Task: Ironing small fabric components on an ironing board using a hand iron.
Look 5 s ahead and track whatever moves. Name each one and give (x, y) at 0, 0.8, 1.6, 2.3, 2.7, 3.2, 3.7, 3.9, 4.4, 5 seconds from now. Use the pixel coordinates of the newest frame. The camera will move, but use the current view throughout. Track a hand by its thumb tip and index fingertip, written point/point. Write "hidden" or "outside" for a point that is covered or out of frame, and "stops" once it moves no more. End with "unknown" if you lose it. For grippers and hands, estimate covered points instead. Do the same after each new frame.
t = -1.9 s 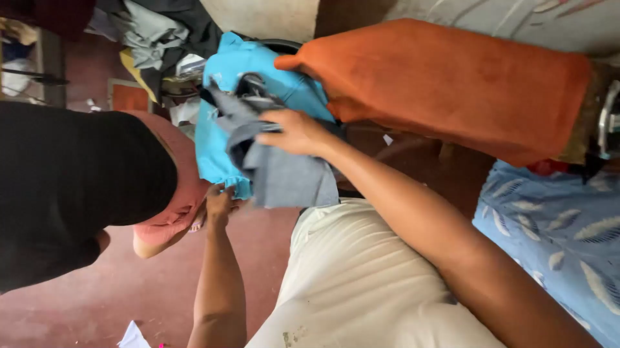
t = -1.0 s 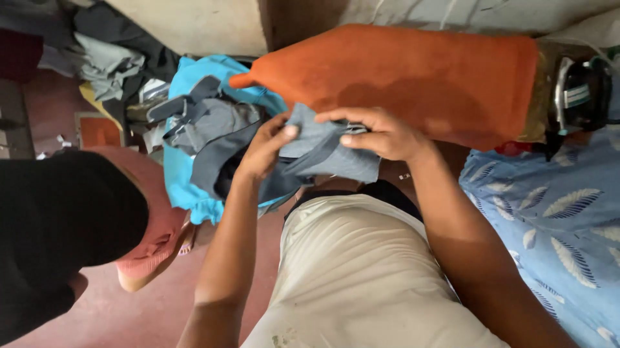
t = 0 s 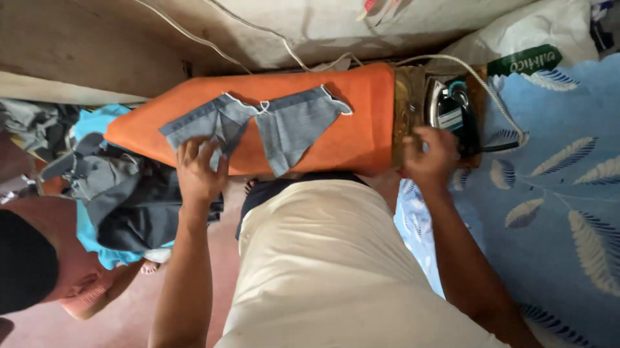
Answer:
gray fabric pocket piece: (294, 126) (294, 126) (294, 133) (299, 144) (296, 152) (296, 152) (296, 152) (296, 152) (301, 140) (255, 140)
gray fabric pocket piece: (208, 128) (194, 141) (185, 135) (185, 135) (182, 130) (193, 138) (189, 141) (187, 135) (187, 141) (187, 141)
red spray bottle with black trigger: (415, 177) (415, 177) (421, 179) (354, 178) (332, 158) (248, 134) (233, 137) (245, 149) (326, 181) (425, 181)
left hand: (224, 157)/(219, 144) (239, 152)/(221, 131) (296, 170)/(291, 140) (301, 148)/(304, 126) (216, 157)/(194, 137) (228, 177)/(211, 154) (222, 178)/(207, 158) (213, 172)/(201, 154) (298, 174)/(297, 152) (312, 151)/(295, 121)
right hand: (407, 137)/(414, 130) (472, 77)/(469, 73) (424, 183)/(431, 180) (333, 153)/(343, 147) (310, 128)/(323, 135) (217, 125)/(238, 128) (209, 126)/(227, 127) (228, 128)/(244, 130) (336, 145)/(344, 157) (438, 168)/(446, 162)

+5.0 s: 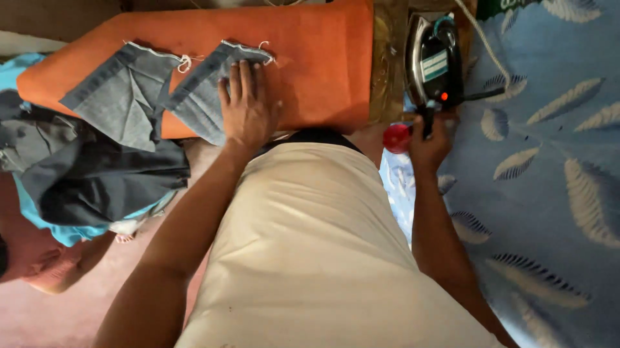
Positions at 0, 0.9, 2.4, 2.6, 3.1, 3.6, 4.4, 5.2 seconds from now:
gray fabric pocket piece: (213, 92) (235, 104) (233, 95) (233, 95) (233, 95) (233, 95) (233, 95) (228, 101)
red spray bottle with black trigger: (407, 133) (413, 119) stops
black and chrome clothes iron: (434, 64) (439, 58) (276, 48) (274, 57) (298, 76) (269, 45) (302, 82) (257, 50)
left hand: (280, 103)/(257, 66) (300, 106)/(287, 76) (241, 113)/(210, 89) (243, 123)/(207, 97) (238, 122)/(210, 93) (233, 115)/(209, 85) (230, 130)/(202, 103) (218, 128)/(211, 137)
right hand: (420, 118)/(429, 111) (434, 37)/(449, 25) (238, 28)/(247, 8) (249, 53)/(259, 34) (278, 80)/(289, 59) (243, 48)/(255, 27) (290, 89)/(304, 75) (238, 46)/(255, 36)

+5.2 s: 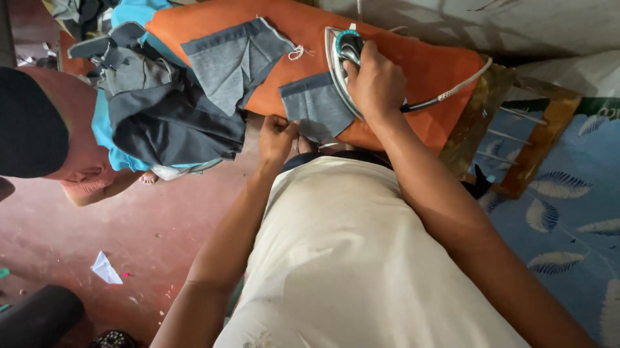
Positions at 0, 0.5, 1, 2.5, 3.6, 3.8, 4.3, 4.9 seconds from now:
gray fabric pocket piece: (318, 106) (315, 115) (317, 113) (235, 53) (214, 60) stops
gray fabric pocket piece: (235, 61) (235, 61) (235, 61) (235, 61) (317, 95) (325, 101) stops
black and chrome clothes iron: (358, 72) (363, 81) (370, 86) (434, 112) (360, 75) (365, 75) (380, 104) (368, 84)
left hand: (295, 124)/(285, 129) (295, 127)/(286, 136) (295, 126)/(287, 133) (198, 58)/(199, 59) (326, 103)/(317, 70) (328, 111)/(315, 76) (330, 120)/(312, 81) (329, 120)/(312, 77)
right hand: (347, 64)/(367, 62) (353, 70)/(373, 67) (361, 76)/(383, 75) (430, 101)/(450, 103) (355, 67)/(373, 64) (360, 65)/(381, 59) (377, 96)/(395, 89) (363, 79)/(374, 73)

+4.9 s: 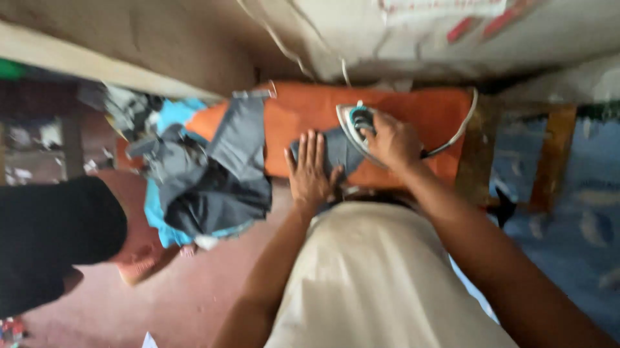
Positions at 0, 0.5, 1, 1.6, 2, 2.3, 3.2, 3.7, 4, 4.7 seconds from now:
gray fabric pocket piece: (334, 153) (334, 153) (351, 154) (347, 165) (356, 177) (365, 152) (337, 146) (348, 150) (352, 149) (355, 147)
black and chrome clothes iron: (370, 133) (367, 137) (501, 172) (516, 159) (518, 154) (525, 161) stops
left hand: (342, 169)/(321, 137) (343, 175)/(320, 142) (329, 158)/(326, 131) (331, 159)/(326, 159) (349, 180)/(338, 184) (365, 181)/(352, 162) (324, 169)/(316, 147) (336, 178)/(321, 140) (344, 170)/(340, 136) (346, 160)/(340, 154)
right hand: (365, 130)/(373, 124) (360, 136)/(369, 124) (495, 165)/(511, 165) (513, 140)/(532, 136) (496, 144)/(522, 127) (378, 147)/(361, 138) (360, 188)/(351, 159) (366, 182)/(370, 158) (361, 201)/(358, 177) (369, 187)/(365, 186)

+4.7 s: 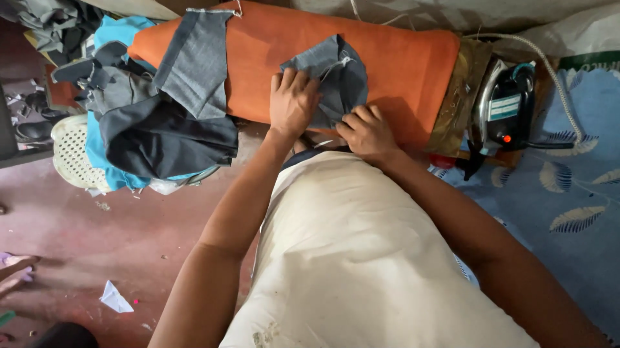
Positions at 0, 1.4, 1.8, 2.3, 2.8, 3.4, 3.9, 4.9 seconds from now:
black and chrome clothes iron: (507, 105) (507, 105) (507, 105) (507, 105) (508, 108) (440, 94) (389, 103) (358, 101)
left hand: (320, 97)/(314, 88) (328, 108)/(326, 106) (328, 120)/(331, 98) (330, 119)/(329, 97) (338, 115)/(341, 80) (339, 119)/(341, 73) (336, 121)/(332, 100) (321, 139)/(310, 110)
right hand: (343, 128)/(339, 127) (341, 132)/(344, 97) (339, 138)/(338, 101) (352, 124)/(366, 90) (526, 82)/(523, 85) (430, 99)/(433, 83) (370, 113)/(372, 92) (340, 114)/(343, 98)

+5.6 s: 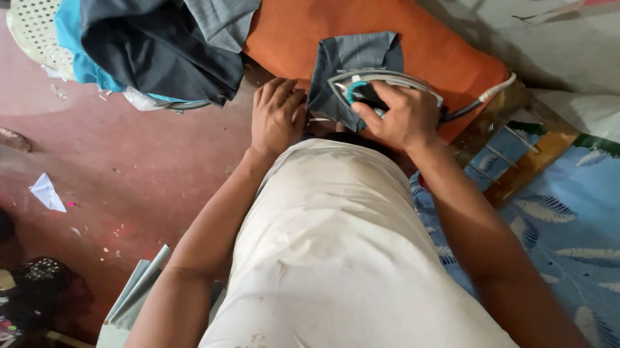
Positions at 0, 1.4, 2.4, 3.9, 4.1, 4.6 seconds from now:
black and chrome clothes iron: (384, 97) (400, 108) (406, 109) (404, 105) (399, 101) (373, 86)
left hand: (302, 103)/(303, 96) (335, 112)/(338, 81) (349, 116)/(360, 90) (347, 105)/(373, 58) (346, 105)/(369, 51) (315, 106)/(300, 67)
right hand: (354, 102)/(370, 84) (377, 110)/(388, 88) (388, 99)/(416, 91) (381, 104)/(398, 96) (375, 102)/(389, 90) (351, 89)/(366, 75)

